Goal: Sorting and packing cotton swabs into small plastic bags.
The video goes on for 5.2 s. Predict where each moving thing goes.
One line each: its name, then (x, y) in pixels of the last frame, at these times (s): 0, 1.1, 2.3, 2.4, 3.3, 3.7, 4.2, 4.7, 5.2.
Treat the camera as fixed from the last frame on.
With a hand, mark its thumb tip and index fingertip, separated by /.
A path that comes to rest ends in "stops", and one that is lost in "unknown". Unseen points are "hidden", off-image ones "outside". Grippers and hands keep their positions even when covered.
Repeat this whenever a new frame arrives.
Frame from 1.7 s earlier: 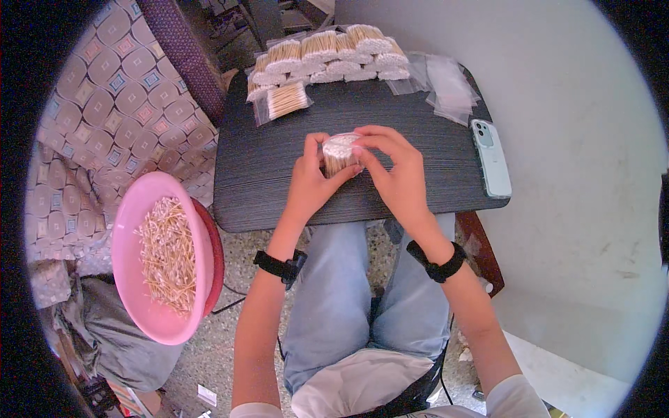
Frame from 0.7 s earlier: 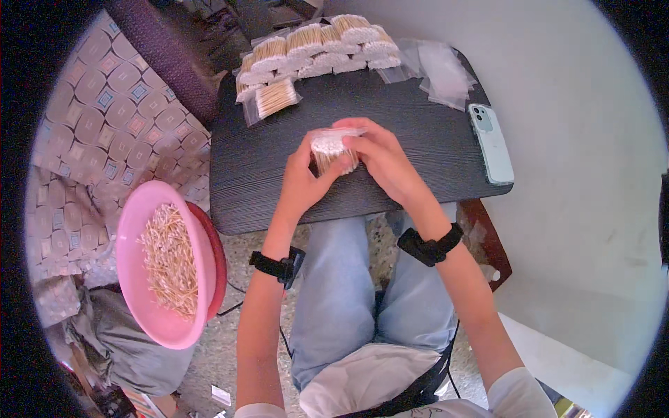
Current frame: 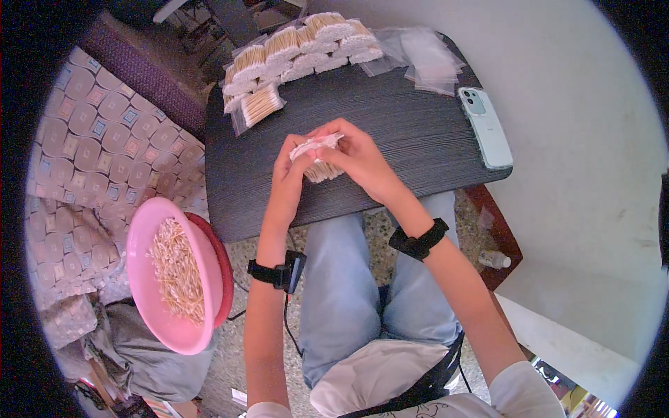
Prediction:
clear zip bag filled with cotton swabs: (321, 159) (334, 163) (341, 154) (340, 153) (319, 153) (323, 154) (326, 152) (352, 148) (347, 153)
left hand: (313, 149)/(313, 149) (313, 149)/(323, 147) (340, 168)/(321, 135) (341, 168)/(322, 136) (299, 149)/(303, 144) (323, 158)/(312, 137) (322, 157)/(313, 137) (344, 172)/(332, 147) (357, 178)/(338, 147)
right hand: (316, 150)/(314, 137) (323, 144)/(320, 135) (365, 120)/(338, 125) (361, 122)/(333, 130) (326, 147)/(335, 134) (328, 166)/(343, 159) (326, 158)/(341, 141) (345, 144)/(349, 127) (339, 153)/(338, 144)

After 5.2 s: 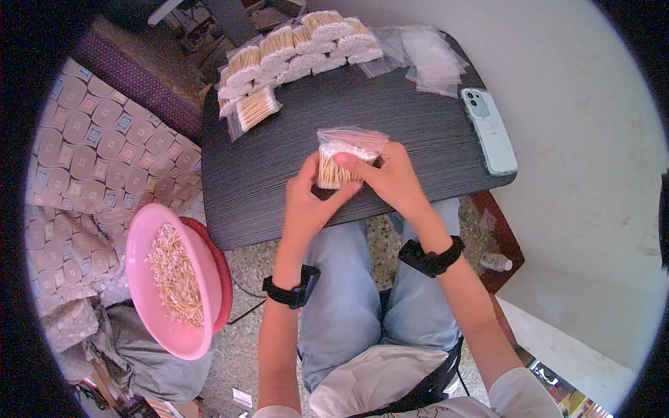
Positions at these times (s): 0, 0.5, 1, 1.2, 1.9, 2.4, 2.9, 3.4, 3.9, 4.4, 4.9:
clear zip bag filled with cotton swabs: (346, 159) (345, 162) (337, 164) (339, 164) (333, 169) (332, 169) (336, 199) (328, 190) (337, 188) stops
left hand: (356, 184)/(336, 152) (352, 185)/(339, 161) (336, 174)/(321, 144) (323, 172)/(316, 146) (322, 171)/(320, 154) (334, 173)/(323, 155) (318, 164)/(321, 159) (300, 157)/(305, 148) (307, 160)/(310, 156) (312, 159)/(316, 156) (314, 160)/(316, 155)
right hand: (338, 160)/(336, 149) (334, 168)/(328, 157) (334, 165)/(328, 149) (330, 169)/(331, 130) (333, 171)/(339, 155) (342, 166)/(345, 158) (345, 157)/(344, 154) (340, 158)/(340, 152) (344, 148)/(343, 144) stops

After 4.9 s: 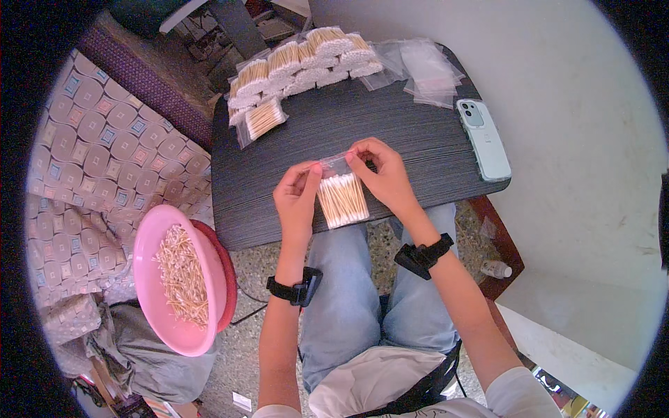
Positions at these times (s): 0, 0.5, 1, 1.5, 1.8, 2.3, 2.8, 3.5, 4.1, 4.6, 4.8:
left hand: (317, 168)/(320, 163) (325, 172)/(322, 167) (327, 172)/(324, 166) (329, 171)/(328, 165) (323, 169)/(327, 166) (319, 169)/(323, 164) (323, 172)/(322, 164) (320, 173)/(319, 170) (330, 175)/(327, 169) stops
right hand: (347, 157)/(350, 152) (342, 166)/(343, 160) (340, 165)/(343, 158) (340, 171)/(344, 164) (340, 166)/(343, 158) (347, 163)/(347, 158) stops

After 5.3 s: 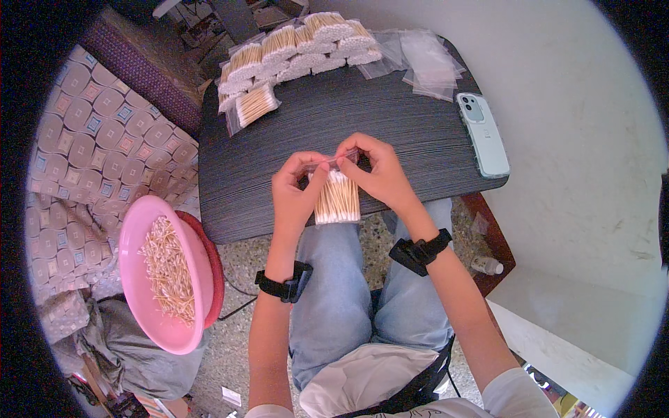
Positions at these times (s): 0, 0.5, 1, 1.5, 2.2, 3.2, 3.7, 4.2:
clear zip bag filled with cotton swabs: (337, 193) (336, 191) (334, 183) (330, 158) (317, 170) (246, 104) (253, 100) (249, 104)
left hand: (324, 165)/(323, 159) (321, 159)/(322, 157) (302, 152)/(311, 138) (317, 160)/(314, 137) (292, 156)/(307, 153) (314, 154)/(321, 145) (321, 157)/(326, 152) (310, 159)/(318, 154)
right hand: (337, 161)/(339, 157) (337, 157)/(340, 156) (349, 141)/(342, 137) (335, 162)/(336, 141) (323, 175)/(329, 144) (272, 97)/(252, 84) (291, 110)/(261, 88) (384, 99)/(372, 60)

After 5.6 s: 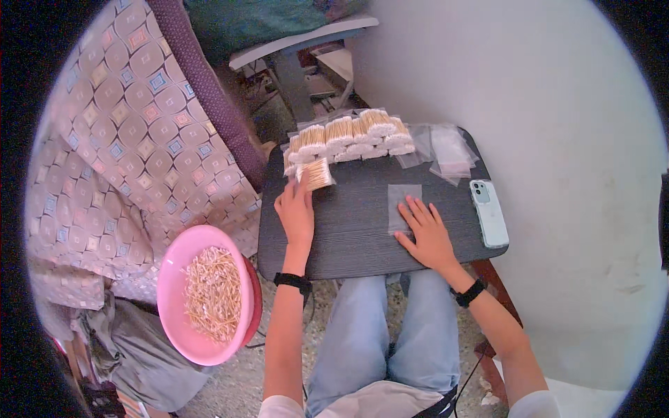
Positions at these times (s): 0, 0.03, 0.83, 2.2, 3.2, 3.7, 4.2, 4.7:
empty clear zip bag: (405, 207) (404, 207) (393, 207) (380, 211) (372, 202) (374, 207) (384, 203) (375, 208)
left hand: (307, 195)/(303, 170) (306, 194)/(301, 170) (391, 234)/(385, 201) (377, 226)/(375, 218) (371, 224)/(376, 214) (368, 220)/(363, 212) (380, 227)/(374, 223) (370, 221)/(362, 211)
right hand: (396, 234)/(402, 205) (396, 234)/(402, 206) (404, 226)/(400, 200) (388, 227)/(386, 219) (389, 219)/(390, 211) (386, 230)/(389, 225) (390, 226)/(396, 220) (383, 227)/(393, 225)

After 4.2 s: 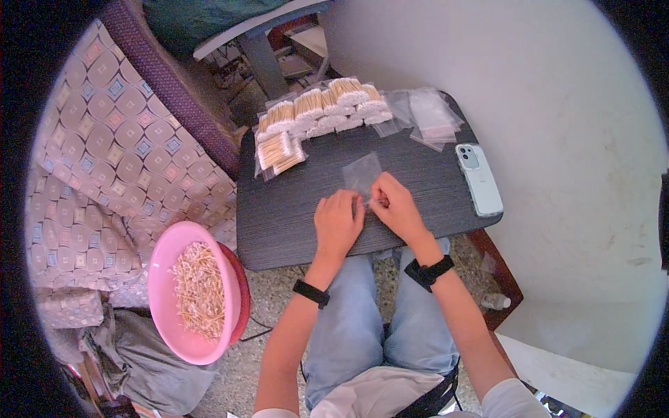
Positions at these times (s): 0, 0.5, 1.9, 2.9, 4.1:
empty clear zip bag: (364, 177) (355, 182) (386, 168) (394, 165) (397, 162)
left hand: (362, 202)/(355, 199) (352, 197)/(341, 187) (366, 198)/(351, 172) (198, 272)/(181, 250) (218, 275)/(199, 246)
right hand: (373, 200)/(378, 193) (365, 202)/(376, 199) (397, 181)/(401, 180) (398, 180)/(402, 178) (401, 179)/(405, 176)

